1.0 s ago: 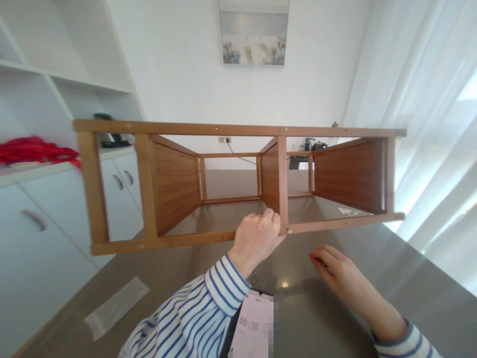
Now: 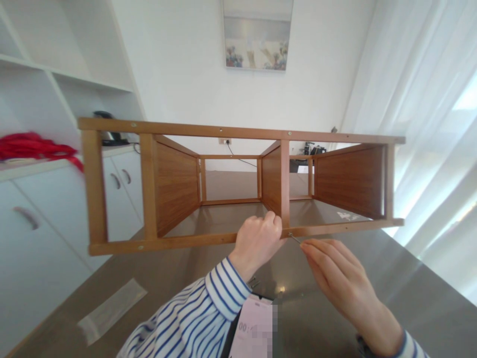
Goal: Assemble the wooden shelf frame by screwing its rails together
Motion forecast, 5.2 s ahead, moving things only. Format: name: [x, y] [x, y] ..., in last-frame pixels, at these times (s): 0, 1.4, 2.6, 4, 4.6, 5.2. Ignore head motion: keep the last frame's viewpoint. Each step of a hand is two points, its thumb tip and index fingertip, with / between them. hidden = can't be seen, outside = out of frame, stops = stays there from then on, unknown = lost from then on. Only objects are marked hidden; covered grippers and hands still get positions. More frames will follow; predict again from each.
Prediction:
right hand: [313, 263]/[299, 249] [310, 250]/[299, 244] [303, 248]/[302, 240] [299, 258]/[292, 247] [306, 241]/[303, 236] [313, 258]/[301, 249]

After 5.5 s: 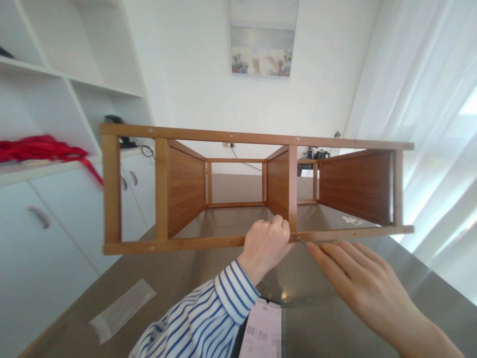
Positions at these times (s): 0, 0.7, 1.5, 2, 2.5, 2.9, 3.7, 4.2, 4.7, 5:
right hand: [329, 266]/[309, 252] [308, 266]/[298, 249] [315, 240]/[306, 243] [327, 264]/[310, 250] [306, 251]/[300, 252] [312, 266]/[300, 252] [314, 248]/[311, 239] [321, 259]/[308, 245] [308, 254]/[313, 270] [312, 254]/[313, 258]

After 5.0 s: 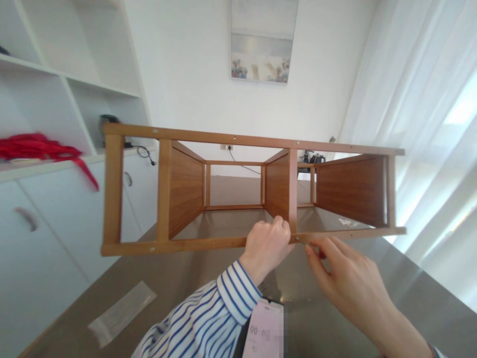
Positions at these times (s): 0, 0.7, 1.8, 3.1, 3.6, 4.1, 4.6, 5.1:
right hand: [313, 252]/[314, 257] [308, 246]/[303, 246] [308, 262]/[310, 259] [316, 245]/[308, 263] [317, 258]/[317, 259] [326, 262]/[305, 247] [310, 247]/[302, 240] [313, 253]/[303, 248]

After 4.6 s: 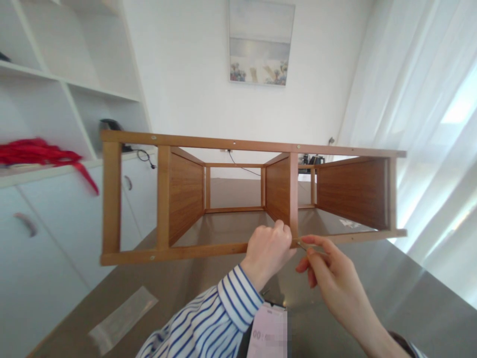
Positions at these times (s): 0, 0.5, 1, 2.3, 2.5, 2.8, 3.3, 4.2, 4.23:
right hand: [310, 251]/[303, 244] [314, 256]/[304, 252] [311, 255]/[302, 251] [311, 253]/[304, 251] [312, 256]/[305, 255] [311, 256]/[301, 256] [308, 253]/[299, 251] [310, 272]/[301, 259] [310, 271]/[301, 260]

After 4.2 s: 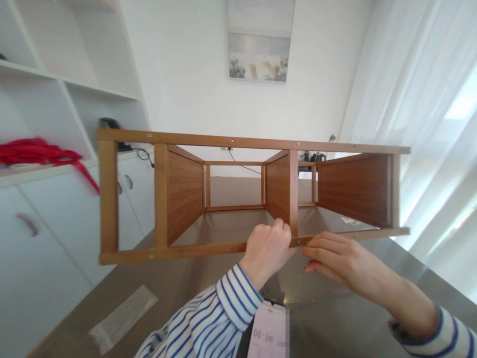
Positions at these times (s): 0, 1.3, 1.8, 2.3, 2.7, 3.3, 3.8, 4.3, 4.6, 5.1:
metal hex key: [305, 254] [307, 256] [304, 253] [302, 252] [304, 253] [307, 257] [322, 253] [339, 263] [319, 272] [312, 275]
left hand: [293, 244]/[283, 237] [292, 243]/[283, 238] [292, 244]/[282, 238] [298, 249]/[281, 241] [295, 248]/[281, 241] [300, 250]/[281, 242] [307, 251]/[280, 241] [290, 225]/[275, 235] [283, 227]/[261, 238] [269, 239]/[252, 243]
right hand: [310, 271]/[302, 259] [310, 270]/[303, 258] [307, 268]/[304, 262] [310, 270]/[303, 265] [311, 273]/[306, 270] [308, 270]/[307, 273] [328, 272]/[326, 272] [346, 267]/[346, 273] [325, 277]/[323, 282] [318, 292]/[317, 297]

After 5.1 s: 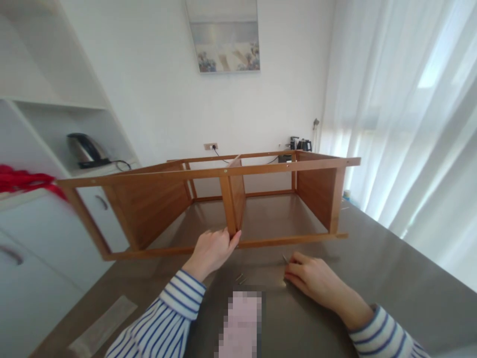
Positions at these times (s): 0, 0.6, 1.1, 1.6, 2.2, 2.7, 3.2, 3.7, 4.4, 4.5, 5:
wooden shelf frame: [233, 196] [229, 209] [229, 211] [230, 211] [228, 209] [228, 208] [232, 202] [243, 195] [251, 189] stops
small metal screw: hidden hidden hidden hidden [250, 267] [303, 262] [330, 244] [360, 229] [357, 206] [355, 204] [364, 198]
left hand: [240, 234]/[228, 240] [239, 247]/[227, 254] [238, 249]/[227, 255] [235, 248]/[228, 255] [234, 247]/[227, 254] [233, 242]/[225, 247] [304, 210]/[299, 198] [352, 199]/[347, 177] [349, 191]/[348, 182] [348, 191]/[348, 181] [348, 192]/[341, 176]
right hand: [288, 275]/[290, 279] [288, 277]/[284, 278] [291, 284]/[287, 285] [244, 275]/[247, 277] [254, 268]/[256, 273] [307, 264]/[304, 267] [338, 250]/[334, 248] [365, 234]/[358, 234] [365, 211]/[356, 211] [364, 209]/[356, 209] [370, 202]/[362, 203]

